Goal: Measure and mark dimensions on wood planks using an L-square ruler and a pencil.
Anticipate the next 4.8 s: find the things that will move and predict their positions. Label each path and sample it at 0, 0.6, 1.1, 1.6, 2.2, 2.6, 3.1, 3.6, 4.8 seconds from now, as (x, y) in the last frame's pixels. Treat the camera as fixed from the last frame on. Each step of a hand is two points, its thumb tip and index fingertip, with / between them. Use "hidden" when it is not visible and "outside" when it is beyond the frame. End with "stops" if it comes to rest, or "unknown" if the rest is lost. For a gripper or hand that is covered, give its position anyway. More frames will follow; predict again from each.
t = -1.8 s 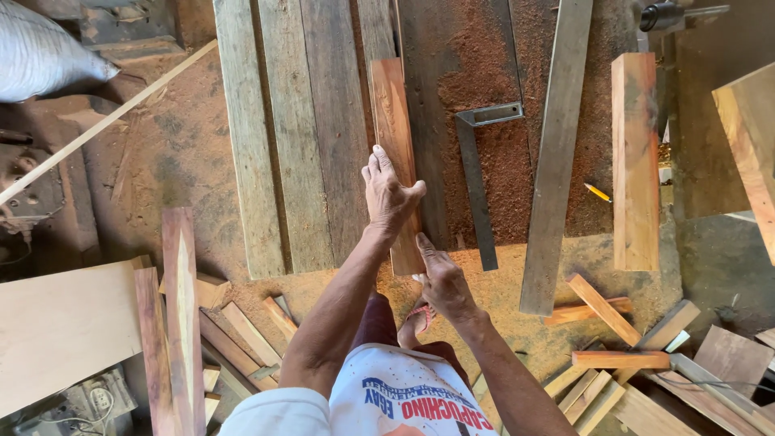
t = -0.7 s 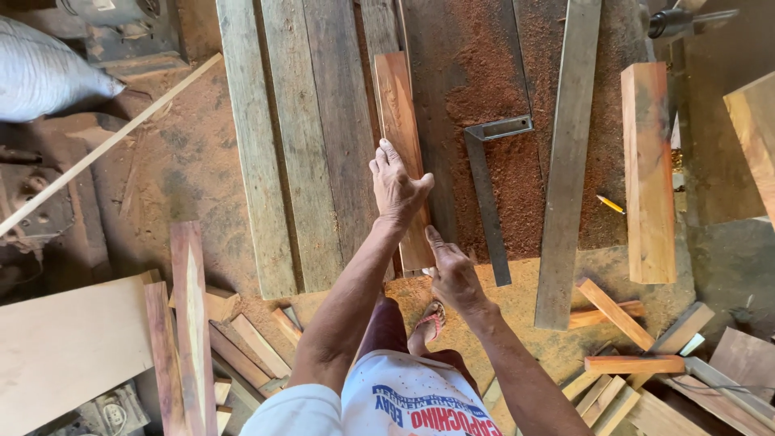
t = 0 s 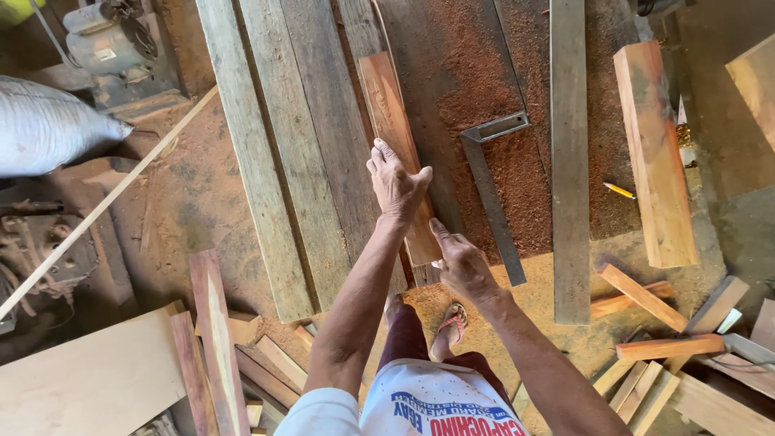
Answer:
reddish-brown wood plank: (400, 157) (398, 147) (397, 143) (393, 136) (390, 123) (387, 118) (385, 119) (393, 134) (392, 123)
left hand: (426, 169)/(374, 139) (431, 162)/(372, 129) (405, 237)/(398, 195) (402, 233)/(399, 184) (402, 220)/(398, 172) (400, 210)/(396, 165) (400, 215)/(395, 177) (422, 234)/(408, 197) (412, 221)/(405, 183)
right hand: (444, 255)/(438, 217) (443, 244)/(438, 206) (439, 239)/(434, 201) (441, 228)/(433, 193) (439, 219)/(430, 180) (433, 210)/(428, 172) (434, 211)/(428, 178) (440, 221)/(437, 192) (439, 211)/(435, 187)

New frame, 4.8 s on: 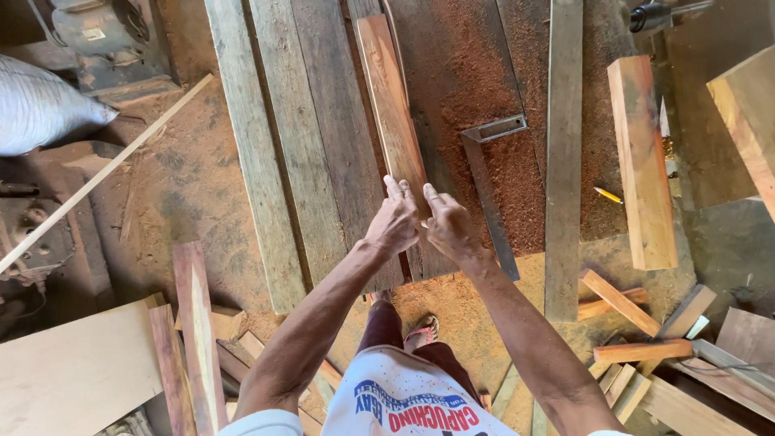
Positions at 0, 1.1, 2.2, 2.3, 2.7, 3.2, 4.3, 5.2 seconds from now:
reddish-brown wood plank: (392, 119) (388, 97) (389, 80) (388, 79) (387, 73) (381, 64) (384, 52) (381, 45)
left hand: (407, 217)/(402, 179) (405, 189)/(395, 166) (396, 172)/(394, 137) (395, 171)/(392, 138) (393, 165)/(392, 131) (390, 159)/(389, 139) (389, 142)/(387, 126) (387, 130)/(386, 118)
right hand: (433, 208)/(430, 185) (428, 193)/(428, 165) (472, 368)/(467, 363) (473, 367)/(465, 365) (476, 369)/(466, 367) (470, 369)/(462, 363) (462, 365)/(457, 358) (464, 375)/(458, 368)

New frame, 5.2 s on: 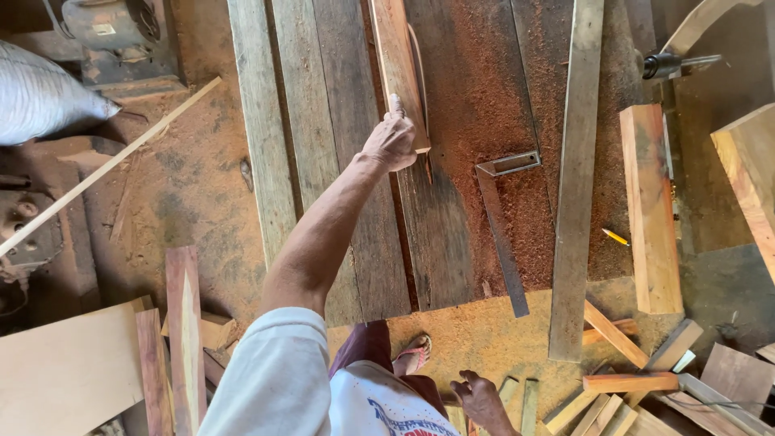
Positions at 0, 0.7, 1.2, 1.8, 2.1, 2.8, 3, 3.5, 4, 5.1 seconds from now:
reddish-brown wood plank: (398, 58) outside (339, 43) (389, 269) (441, 357) outside outside outside (669, 405) outside
left hand: (399, 144)/(398, 131) (345, 59)/(339, 42) (338, 123)/(333, 129) (410, 360)/(411, 339) (411, 405)/(401, 385) (431, 430)/(427, 418) (425, 411)/(419, 405) (450, 397)/(437, 386) (567, 419)/(565, 373) (504, 401)/(504, 382)

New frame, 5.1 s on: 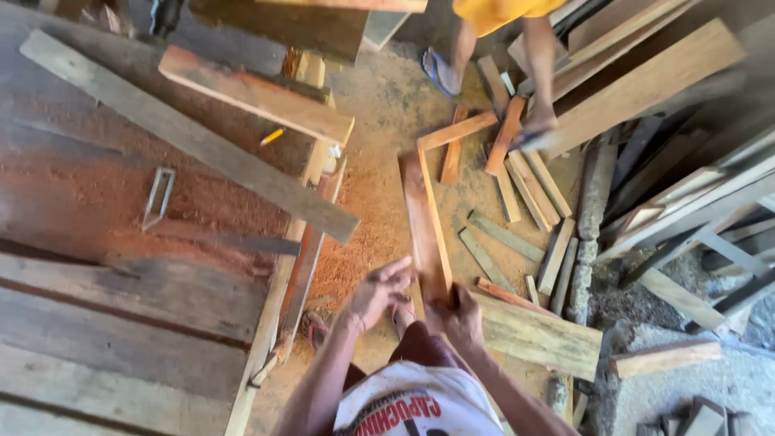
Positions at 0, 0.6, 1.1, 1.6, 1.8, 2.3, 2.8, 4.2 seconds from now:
reddish-brown wood plank: (426, 233) (442, 281) (467, 242) (481, 151) stops
orange wood plank with a dark stain: (257, 97) (257, 97) (257, 97) (257, 97) (257, 97) (257, 97) (252, 108) (203, 400)
left hand: (407, 280)/(409, 265) (351, 375)/(351, 375) unknown
right hand: (430, 301)/(438, 285) (453, 318)/(454, 315) (480, 258)/(477, 263) (424, 317)/(425, 319) (398, 357)/(395, 357) (401, 360)/(400, 354) (301, 131)/(304, 86) (242, 388)/(248, 367)

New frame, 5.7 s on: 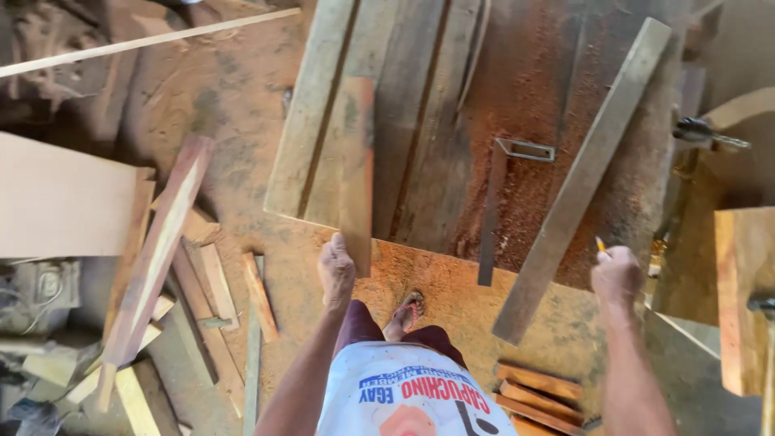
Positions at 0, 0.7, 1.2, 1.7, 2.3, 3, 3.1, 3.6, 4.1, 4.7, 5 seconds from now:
orange wood plank with a dark stain: (356, 177) (377, 169) (360, 110) (393, 139) (393, 139) (375, 146) (377, 139) (371, 175) (373, 172) (365, 188) (365, 187)
left hand: (334, 235)/(342, 251) (362, 263)/(382, 227) outside/(344, 21) (343, 113)/(342, 124) (355, 217)/(353, 220) (388, 147)/(375, 129) (381, 162)/(376, 141) (371, 193)/(389, 185) (360, 212)/(338, 194) (366, 240)/(363, 257) (359, 242)/(361, 256)
right hand: (603, 252)/(606, 255) (654, 279)/(656, 268) (639, 316)/(640, 311) (606, 347)/(611, 341) (594, 338)/(594, 330) (599, 358)/(601, 352) (599, 353)/(602, 345) (606, 341)/(606, 333) (609, 348)/(610, 341) (537, 306)/(537, 332) (545, 302)/(539, 318)

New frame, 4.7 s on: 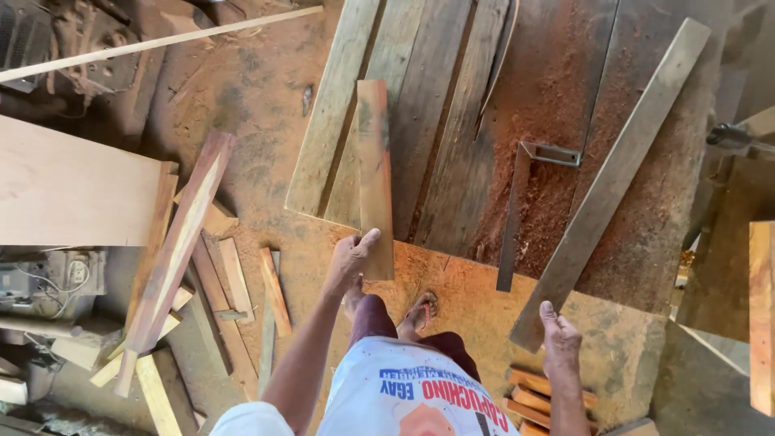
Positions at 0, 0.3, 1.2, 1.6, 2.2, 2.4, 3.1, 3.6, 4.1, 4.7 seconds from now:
orange wood plank with a dark stain: (375, 179) (375, 179) (389, 155) stops
metal L-square ruler: (518, 191) (518, 191) (518, 191) (512, 254) (458, 217) (329, 243) (292, 135) (300, 109) (296, 109) (295, 104)
yellow pencil: hidden hidden hidden hidden hidden hidden (411, 187) (409, 142) (409, 110) (409, 100)
left hand: (375, 232)/(372, 249) (368, 234)/(369, 247) (500, 276)/(531, 267) (598, 286)/(606, 242) (435, 157)/(449, 157) (365, 155)/(375, 152) (367, 113)/(378, 111) (373, 98)/(384, 100) stops
right hand: (546, 303)/(546, 331) (555, 300)/(548, 316) (600, 349)/(600, 342) unknown

